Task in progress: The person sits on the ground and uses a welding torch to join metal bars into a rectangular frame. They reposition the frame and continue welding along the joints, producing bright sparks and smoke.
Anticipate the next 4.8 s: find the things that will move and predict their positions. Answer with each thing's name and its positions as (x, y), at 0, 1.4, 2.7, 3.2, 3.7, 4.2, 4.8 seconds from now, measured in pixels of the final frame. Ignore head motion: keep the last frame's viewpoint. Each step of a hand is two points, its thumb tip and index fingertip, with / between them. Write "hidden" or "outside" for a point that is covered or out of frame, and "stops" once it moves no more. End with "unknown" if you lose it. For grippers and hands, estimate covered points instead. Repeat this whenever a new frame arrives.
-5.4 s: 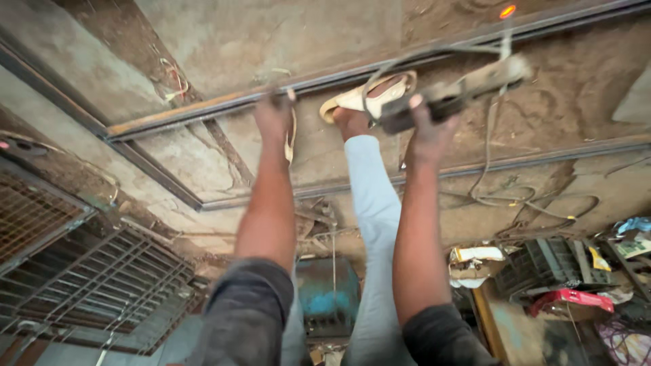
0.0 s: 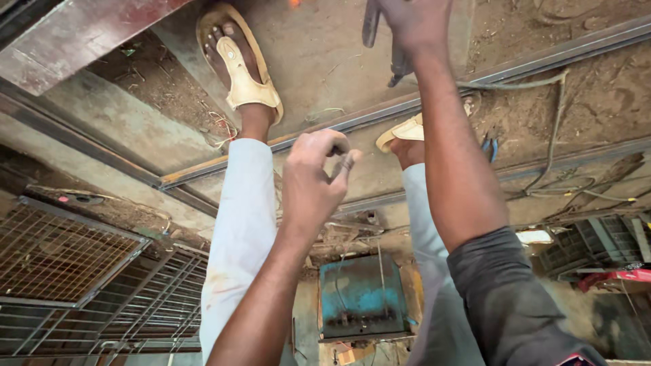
welding electrode holder: (395, 36) (460, 70) (454, 48) (444, 44) (436, 40) (464, 66) (507, 68)
left hand: (354, 156)/(343, 150) (324, 150)/(329, 138) (329, 142)/(324, 133) (334, 142)/(329, 134) (340, 140)/(334, 132) (339, 136)/(334, 129) (340, 134)/(333, 127)
right hand: outside (472, 74)/(461, 21) (453, 22)/(484, 10) (440, 18)/(457, 28) (417, 56)/(449, 36) (468, 41)/(476, 41) (554, 34)/(511, 46)

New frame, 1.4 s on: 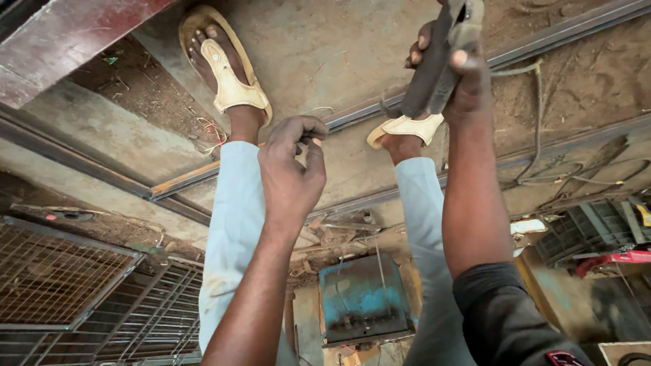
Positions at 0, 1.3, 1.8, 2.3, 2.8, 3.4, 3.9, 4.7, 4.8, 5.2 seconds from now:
welding electrode holder: (444, 56) (437, 37) (426, 35) (418, 34) (447, 57) (489, 57) (471, 58) (369, 30) (346, 23) (345, 23)
left hand: (313, 143)/(318, 130) (318, 134)/(313, 126) (323, 135)/(317, 127) (330, 133)/(322, 125) (328, 129)/(322, 122) (329, 126)/(322, 120) (335, 122)/(328, 116) (330, 132)/(324, 123) (324, 132)/(320, 124) (318, 131)/(314, 122)
right hand: (455, 58)/(441, 9) (433, 11)/outside (421, 12)/(438, 21) (401, 50)/(431, 29) (450, 31)/(457, 32) (532, 21)/(491, 35) (484, 30)/(501, 23) unknown

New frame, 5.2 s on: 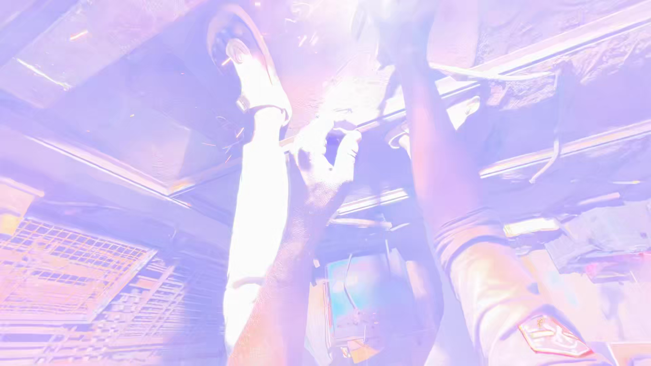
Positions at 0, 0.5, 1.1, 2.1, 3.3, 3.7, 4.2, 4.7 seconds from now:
welding electrode holder: (374, 22) (374, 20) hidden (399, 10) (394, 16) (388, 13) outside outside

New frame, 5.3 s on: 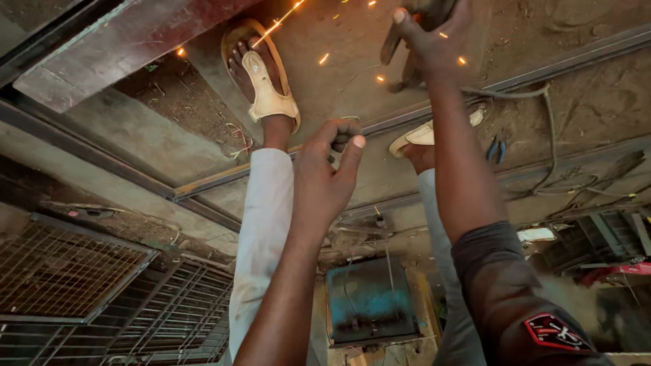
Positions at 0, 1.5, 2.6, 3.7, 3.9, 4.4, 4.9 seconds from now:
welding electrode holder: (415, 20) (409, 14) (406, 24) (404, 22) (403, 23) (410, 19) (451, 65)
right hand: (397, 13)/outside (389, 11)/outside (385, 21)/(415, 2) (379, 17)/(411, 10) (378, 13)/(408, 4) (383, 15)/outside (408, 84)/(459, 57)

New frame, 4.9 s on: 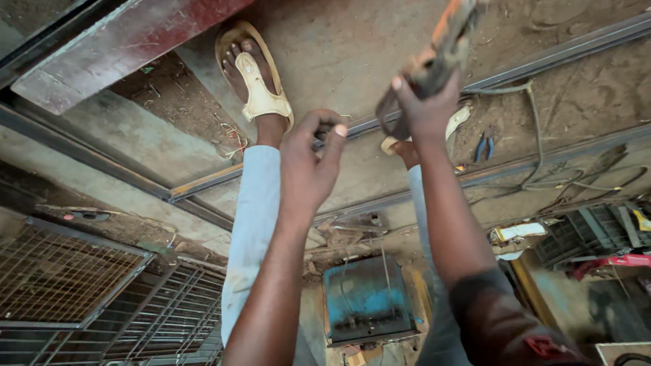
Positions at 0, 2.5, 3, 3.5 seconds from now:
welding electrode holder: (435, 63) (442, 103) (405, 34) (397, 32)
right hand: (396, 81)/(443, 56) (412, 132)/(445, 101) (389, 28)/(414, 6) (390, 19)/(406, 16)

